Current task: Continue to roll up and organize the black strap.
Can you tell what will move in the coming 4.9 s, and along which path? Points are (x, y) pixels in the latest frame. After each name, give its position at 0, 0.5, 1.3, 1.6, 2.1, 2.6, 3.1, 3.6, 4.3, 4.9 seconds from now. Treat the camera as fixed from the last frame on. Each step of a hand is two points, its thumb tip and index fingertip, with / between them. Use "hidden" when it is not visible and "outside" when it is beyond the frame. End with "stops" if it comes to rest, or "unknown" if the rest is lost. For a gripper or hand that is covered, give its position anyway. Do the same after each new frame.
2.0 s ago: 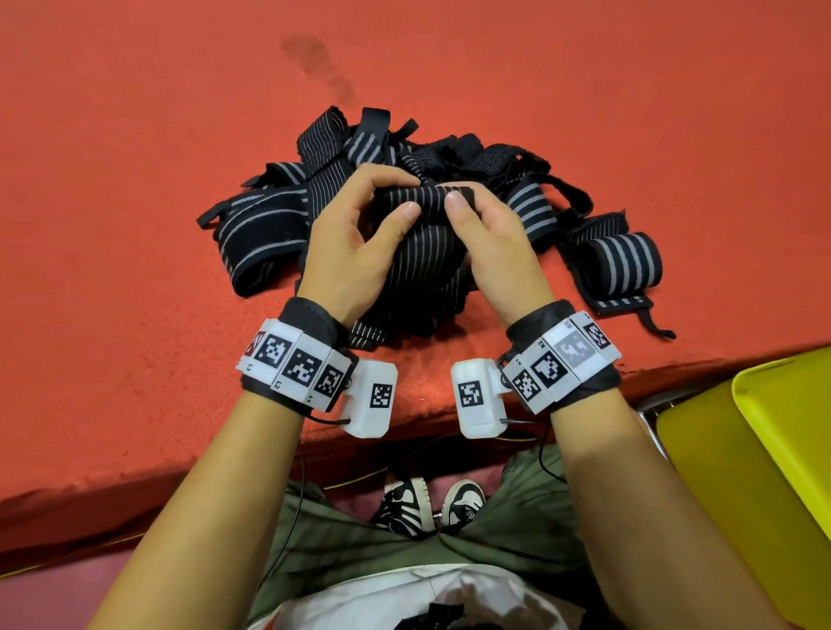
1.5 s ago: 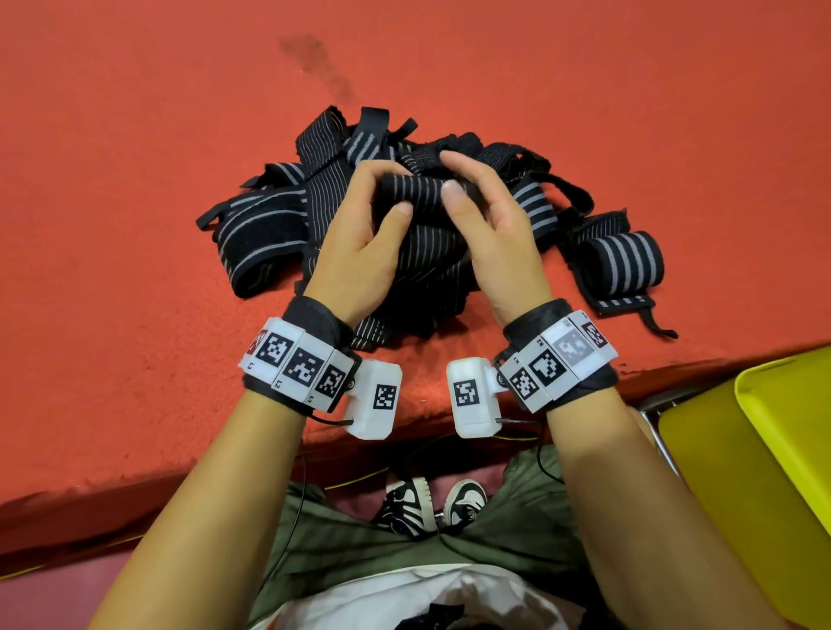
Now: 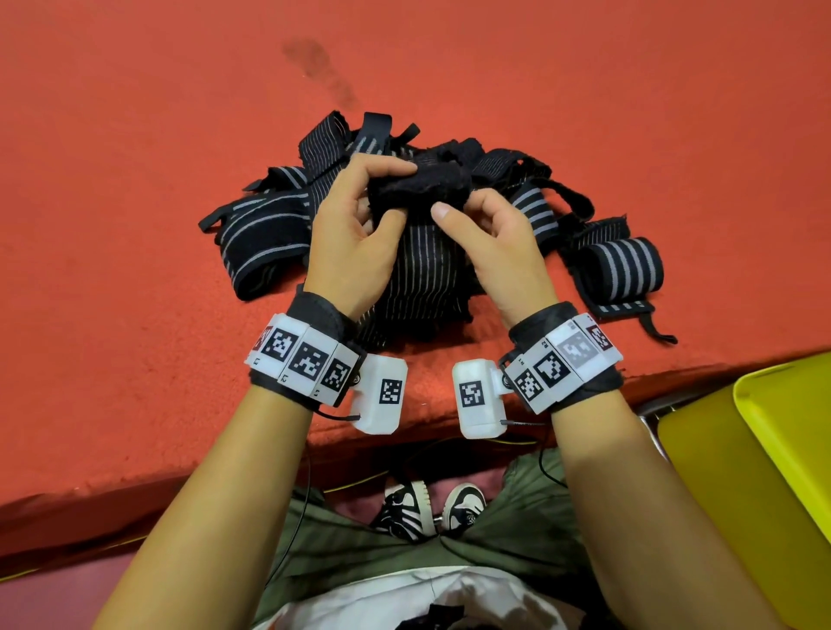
black strap with thin white stripes: (419, 195) (430, 199) (428, 222) (428, 218) (429, 226) (425, 226) (433, 234) (449, 243) (543, 260) (534, 284)
left hand: (396, 216)/(411, 176) (408, 184)/(414, 190) (410, 245)/(422, 208) (418, 210)/(417, 202) (420, 215)/(426, 212) (415, 217)/(421, 206) (429, 232)/(421, 218) (452, 267)/(446, 235) (552, 282)/(535, 252) (550, 294)/(539, 256)
right hand: (433, 210)/(446, 224) (443, 214)/(448, 184) (451, 227)/(444, 218) (449, 239)/(448, 207) (449, 239)/(450, 206) (445, 231)/(446, 200) (453, 249)/(452, 214) (474, 237)/(470, 220) (568, 258)/(568, 233) (574, 281)/(554, 275)

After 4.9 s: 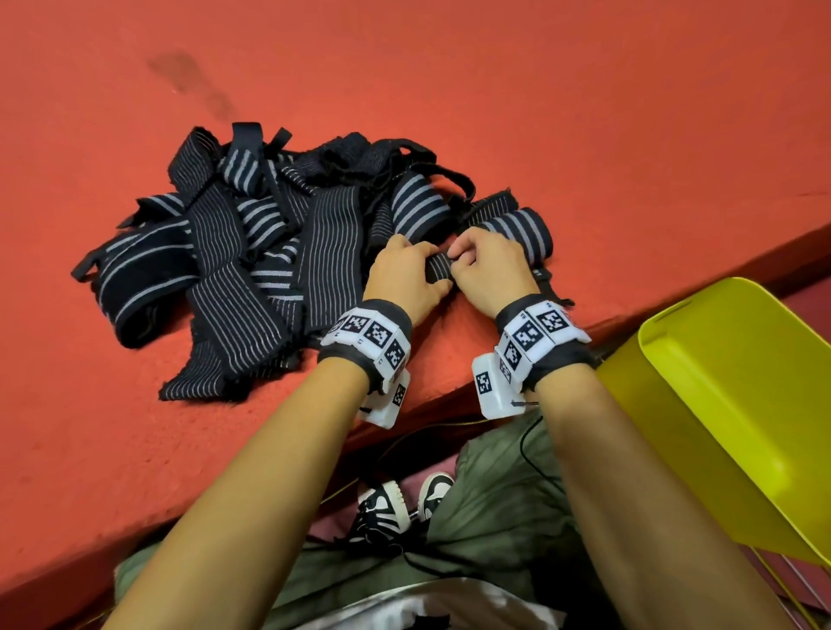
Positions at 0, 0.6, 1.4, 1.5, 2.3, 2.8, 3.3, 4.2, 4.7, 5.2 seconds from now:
black strap with thin white stripes: (439, 268) (429, 270) (460, 263) stops
black strap with thin white stripes: (331, 249) (331, 249) (265, 238) (272, 244) (279, 256) (297, 271) (314, 244) (301, 243) (308, 275) (303, 280)
left hand: (449, 276)/(435, 240) (407, 272)/(427, 249) (259, 286)/(257, 252) (251, 275)/(251, 249) (252, 247)/(236, 224) (247, 251)/(257, 228) (274, 267)/(280, 252) (284, 257)/(297, 246) (276, 275)/(257, 287) (281, 277)/(291, 266)
right hand: (468, 260)/(449, 257) (437, 249)/(423, 249) (264, 247)/(259, 190) (271, 253)/(259, 221) (291, 239)/(280, 245) (291, 249)/(290, 221) (332, 268)/(298, 220) (298, 227)/(304, 228) (336, 247)/(326, 204) (336, 252)/(299, 217)

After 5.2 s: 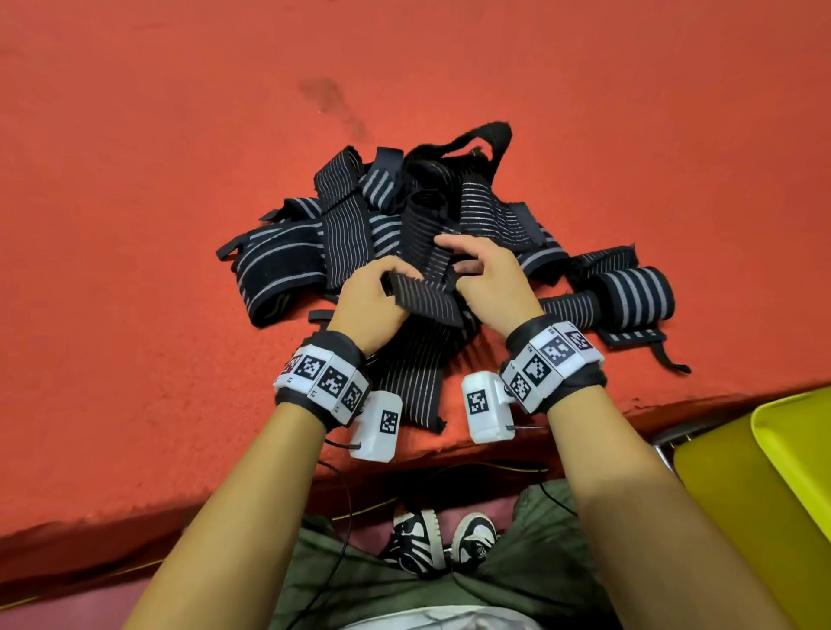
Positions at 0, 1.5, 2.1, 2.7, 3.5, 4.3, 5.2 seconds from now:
black strap with thin white stripes: (423, 299) (413, 292) (402, 275) (431, 249) (422, 303) (422, 266) (427, 266)
left hand: (415, 293)/(424, 285) (407, 305)/(415, 304) (405, 262)/(399, 261) (396, 298)/(389, 256) (401, 278)/(396, 283) (385, 300)/(429, 255) (417, 272)/(415, 253)
right hand: (461, 279)/(434, 241) (422, 262)/(413, 227) (423, 246)/(423, 264) (464, 231)/(465, 228) (431, 269)/(444, 278) (433, 275)/(443, 265) (444, 255)/(434, 253)

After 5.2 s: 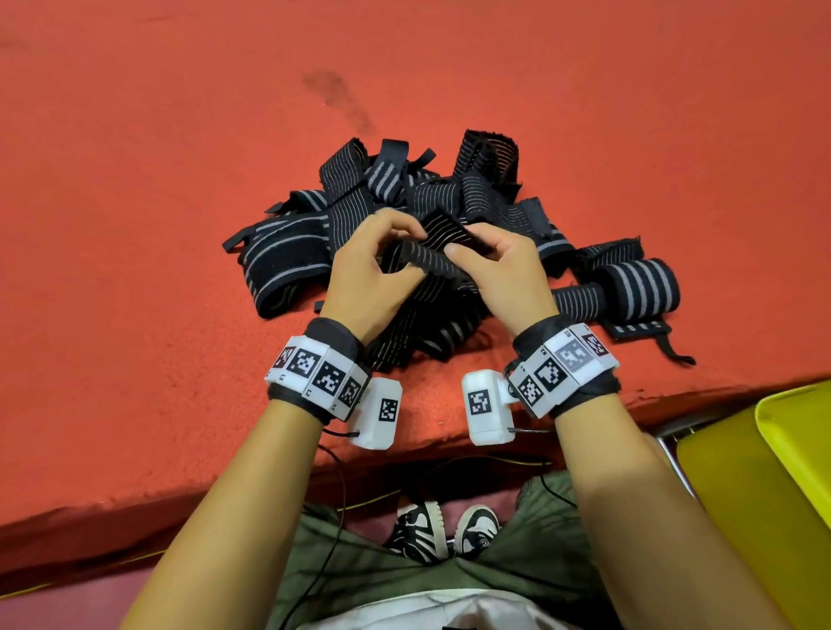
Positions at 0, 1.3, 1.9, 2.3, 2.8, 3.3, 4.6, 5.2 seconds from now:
black strap with thin white stripes: (434, 257) (428, 270) (419, 277) (423, 297) (419, 307) (414, 303) (420, 313) (423, 316)
left hand: (424, 263)/(422, 244) (415, 240)/(418, 235) (406, 247)/(410, 242) (406, 277)/(408, 267) (400, 290)/(404, 289) (401, 284)/(396, 286) (416, 297)/(411, 289) (421, 303)/(420, 277)
right hand: (450, 246)/(441, 244) (453, 249)/(442, 241) (440, 259)/(429, 249) (440, 282)/(437, 272) (442, 299)/(453, 285) (437, 289)/(448, 276) (437, 292)/(429, 286) (436, 290)/(428, 276)

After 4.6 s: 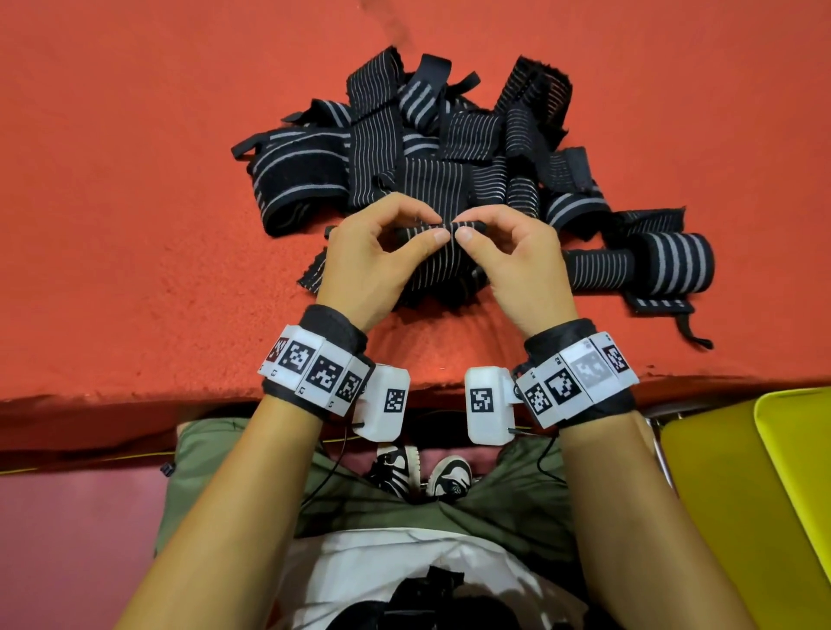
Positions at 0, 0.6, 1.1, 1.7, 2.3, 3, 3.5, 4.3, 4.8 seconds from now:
black strap with thin white stripes: (441, 251) (445, 255) (445, 248) (448, 249) (451, 248) (448, 234) (437, 228) (442, 230) (445, 236)
left hand: (440, 232)/(436, 222) (444, 239)/(449, 210) (441, 217)/(435, 237) (435, 216)/(446, 242) (444, 214)/(434, 252) (438, 193)/(431, 236) (414, 187)/(437, 215) (434, 199)/(414, 233) (440, 226)/(427, 215)
right hand: (463, 231)/(456, 223) (463, 228)/(456, 211) (465, 225)/(453, 227) (464, 233)/(465, 215) (470, 225)/(466, 213) (467, 225)/(469, 211) (460, 221)/(454, 195) (462, 229)/(452, 219) (469, 216)/(488, 270)

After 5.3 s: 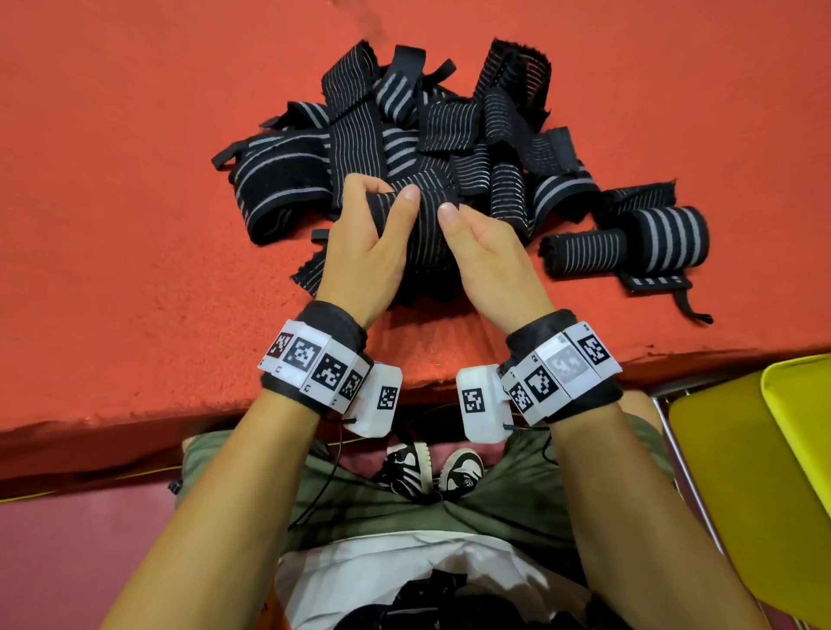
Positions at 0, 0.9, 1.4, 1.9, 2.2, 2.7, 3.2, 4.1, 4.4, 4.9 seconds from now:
black strap with thin white stripes: (423, 221) (425, 209) (422, 206) (421, 210) (430, 207) (425, 204) (416, 201) (428, 202) (428, 201) (413, 195)
left hand: (409, 188)/(394, 201) (411, 186)/(398, 203) (416, 189)/(398, 184) (392, 187)/(394, 210) (408, 185)/(417, 182) (397, 173)/(392, 218) (394, 177)/(381, 190) (408, 184)/(401, 201) (419, 204)/(407, 209) (398, 178)/(381, 181)
right hand: (440, 209)/(449, 255) (447, 203)/(435, 185) (434, 193)/(431, 233) (444, 203)/(440, 177) (454, 196)/(453, 230) (444, 208)/(438, 201) (428, 194)/(418, 197) (446, 183)/(436, 192) (447, 160)/(437, 194) (427, 189)/(416, 191)

